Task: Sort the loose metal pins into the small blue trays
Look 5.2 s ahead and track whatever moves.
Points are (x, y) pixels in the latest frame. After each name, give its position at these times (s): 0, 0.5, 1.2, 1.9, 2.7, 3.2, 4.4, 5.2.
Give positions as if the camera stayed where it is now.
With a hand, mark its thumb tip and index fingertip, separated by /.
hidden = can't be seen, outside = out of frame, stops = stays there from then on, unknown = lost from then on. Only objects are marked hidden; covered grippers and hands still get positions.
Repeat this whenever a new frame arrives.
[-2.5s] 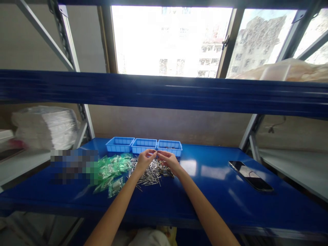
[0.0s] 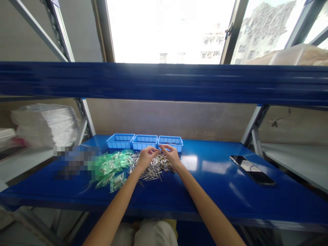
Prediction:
metal pin: (159, 150) (159, 145) (164, 145) (173, 143) stops
left hand: (161, 150)/(158, 152) (151, 143)/(151, 144) (149, 146)/(151, 144) (150, 146)/(152, 145) (148, 146)/(150, 146) (150, 147)/(152, 147) (157, 150)/(158, 148) (158, 149)/(157, 149)
right hand: (160, 146)/(158, 147) (162, 146)/(160, 147) (166, 145)/(165, 145) (159, 160)/(164, 151) (161, 156)/(166, 142) (161, 157)/(166, 143) (163, 147)/(162, 147) (161, 146)/(159, 145)

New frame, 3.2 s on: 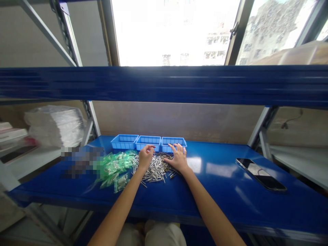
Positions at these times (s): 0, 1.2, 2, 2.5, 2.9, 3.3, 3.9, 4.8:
metal pin: hidden (166, 148) (162, 148) (161, 147) (164, 152) (164, 149) (179, 144) (177, 145)
left hand: (153, 149)/(155, 148) (161, 151)/(161, 150) (162, 150)/(161, 150) (160, 148)/(159, 149) (167, 155)/(165, 155) (163, 150)/(161, 151) (155, 147)/(156, 146) (154, 147)/(156, 146)
right hand: (165, 158)/(169, 145) (166, 148)/(165, 148) (164, 147)/(163, 146) (164, 148)/(163, 148) (163, 150)/(162, 150) (165, 148)/(164, 149) (179, 142)/(182, 138) (182, 146)/(181, 145)

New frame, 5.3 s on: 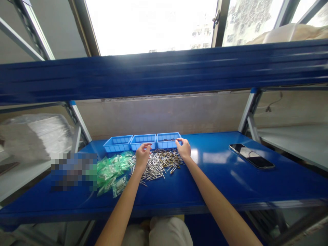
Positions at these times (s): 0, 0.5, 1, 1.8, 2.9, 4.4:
metal pin: hidden hidden hidden (161, 152) (160, 148) (165, 142)
left hand: (150, 146)/(152, 145) (151, 146)/(152, 145) (150, 146)/(152, 145) (151, 146)/(153, 145) (161, 149)/(161, 150) (157, 156)/(158, 152)
right hand: (177, 140)/(176, 140) (177, 141)/(176, 141) (170, 142)/(172, 140) (163, 153)/(163, 151) (160, 147)/(160, 144) (167, 140)/(168, 142)

